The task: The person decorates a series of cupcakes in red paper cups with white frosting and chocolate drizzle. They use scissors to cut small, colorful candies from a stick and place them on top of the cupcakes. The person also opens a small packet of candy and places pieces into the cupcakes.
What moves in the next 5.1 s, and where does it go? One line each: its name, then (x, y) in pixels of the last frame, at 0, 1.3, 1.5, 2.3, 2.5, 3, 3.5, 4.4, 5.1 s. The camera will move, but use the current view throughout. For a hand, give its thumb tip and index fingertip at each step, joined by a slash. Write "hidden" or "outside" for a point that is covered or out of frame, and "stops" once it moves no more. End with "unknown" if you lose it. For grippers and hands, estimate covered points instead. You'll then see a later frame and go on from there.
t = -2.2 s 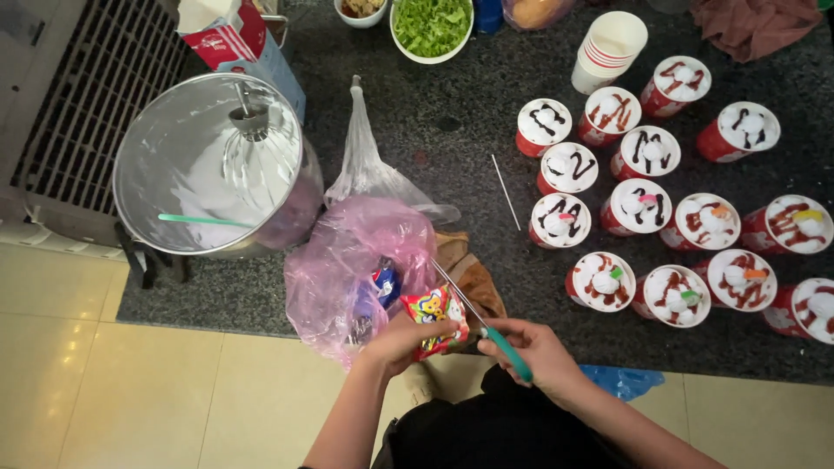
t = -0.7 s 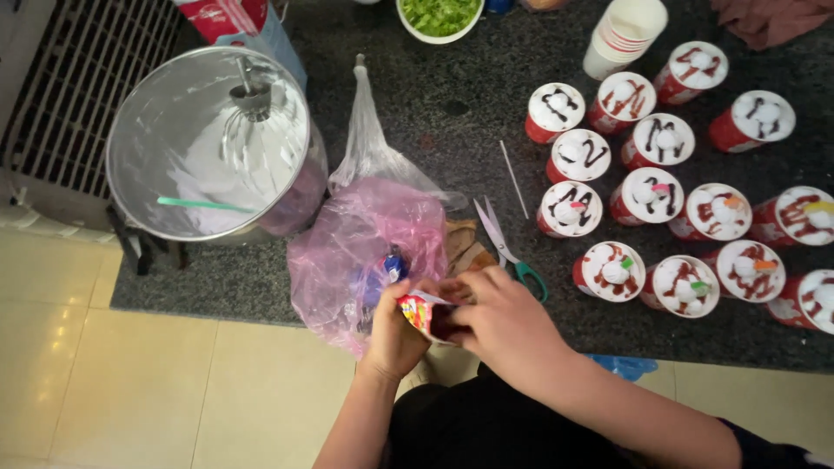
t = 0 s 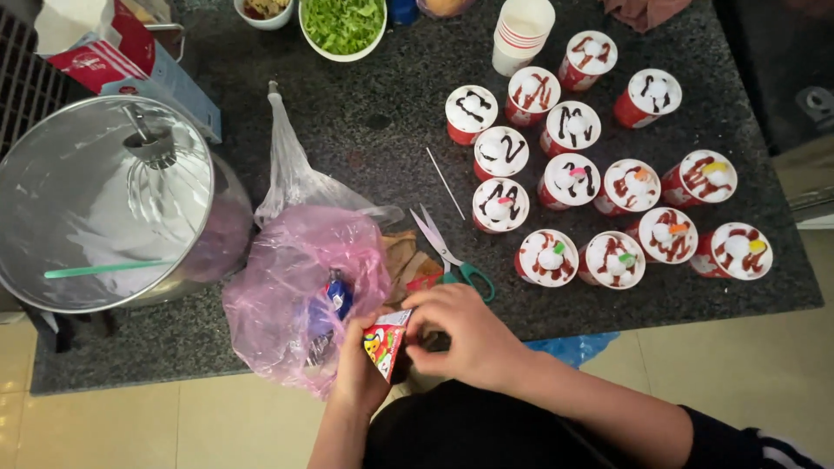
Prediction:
red candy packet: (386, 343) (441, 375) (443, 375) (417, 376) (412, 379) (407, 381) (405, 374) (443, 331) (459, 293)
small red gummy candy: hidden (453, 325) (457, 326) (493, 197) (492, 201) stops
left hand: (377, 319)/(393, 314) (452, 332)/(452, 329) (457, 335)/(458, 330) (421, 333)/(425, 324) (414, 336)/(418, 327) (406, 341)/(411, 330) (394, 332)/(408, 328) (421, 295)/(452, 290) (451, 269)/(459, 251)
right hand: (411, 352)/(413, 338) (458, 331)/(459, 324) (464, 333)/(465, 327) (498, 201)/(499, 196) (499, 202)/(497, 199) (498, 205)/(498, 201) (505, 200)/(499, 186) (454, 331)/(456, 319) (507, 261)/(503, 255)

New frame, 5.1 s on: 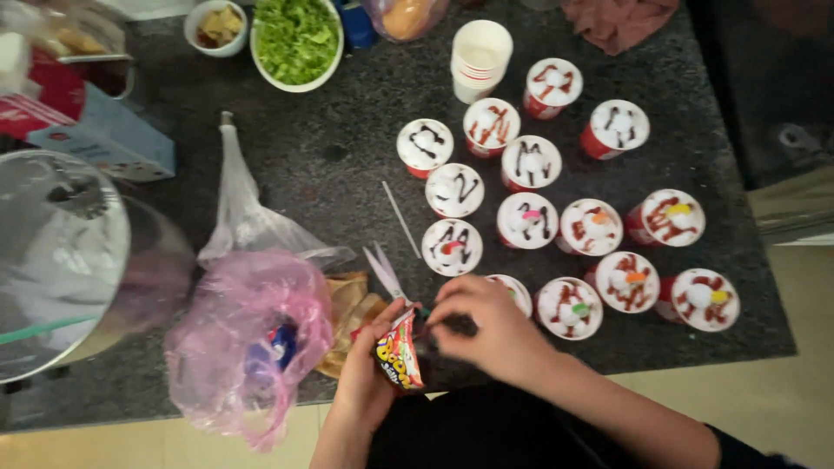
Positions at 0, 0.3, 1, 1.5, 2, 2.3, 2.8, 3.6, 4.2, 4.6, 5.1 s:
red candy packet: (399, 352) (389, 381) (373, 368) (379, 371) (371, 369) (364, 371) (369, 373) (400, 359) (388, 357) (398, 361) (381, 364)
small brown gummy candy: (424, 331) (421, 304) (398, 309) (393, 312) (456, 195) stops
left hand: (389, 327)/(404, 302) (397, 327)/(415, 318) (381, 319)/(391, 298) (390, 326)/(394, 305) (373, 326)/(383, 308) (364, 332)/(375, 317) (367, 334)/(378, 319) (387, 332)/(408, 314) (378, 333)/(403, 309) (389, 333)/(404, 319) (384, 339)/(390, 314)
right hand: (435, 332)/(431, 325) (432, 305)/(425, 304) (399, 320)/(403, 317) (391, 320)/(392, 311) (457, 198)/(463, 192) (455, 189)/(461, 185) (454, 194)/(460, 181) (415, 363)/(423, 354) (400, 344)/(401, 332) (404, 348)/(409, 333) (398, 354)/(407, 345)

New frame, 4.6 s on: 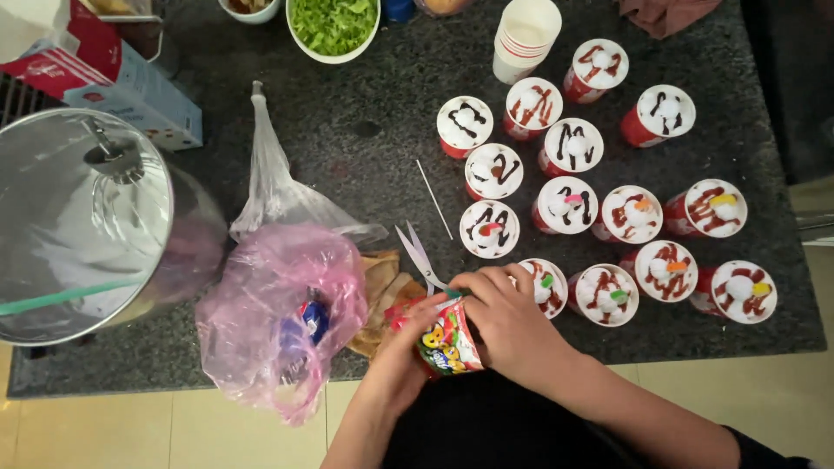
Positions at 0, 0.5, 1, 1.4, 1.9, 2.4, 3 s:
red candy packet: (446, 340) (429, 342) (416, 376) (408, 379) (408, 371) (403, 362) (405, 361)
small brown gummy candy: hidden hidden (436, 320) (422, 320) (426, 314) (598, 163) (576, 141)
left hand: (437, 311)/(448, 299) (431, 318)/(433, 293) (413, 315)/(438, 304) (413, 324)/(422, 305) (419, 319)/(427, 304) (406, 318)/(415, 302) (406, 318)/(414, 305)
right hand: (455, 326)/(459, 312) (450, 333)/(460, 324) (446, 321)/(440, 323) (418, 339)/(408, 309) (435, 316)/(434, 307) (597, 171)/(599, 157) (581, 143)/(581, 139)

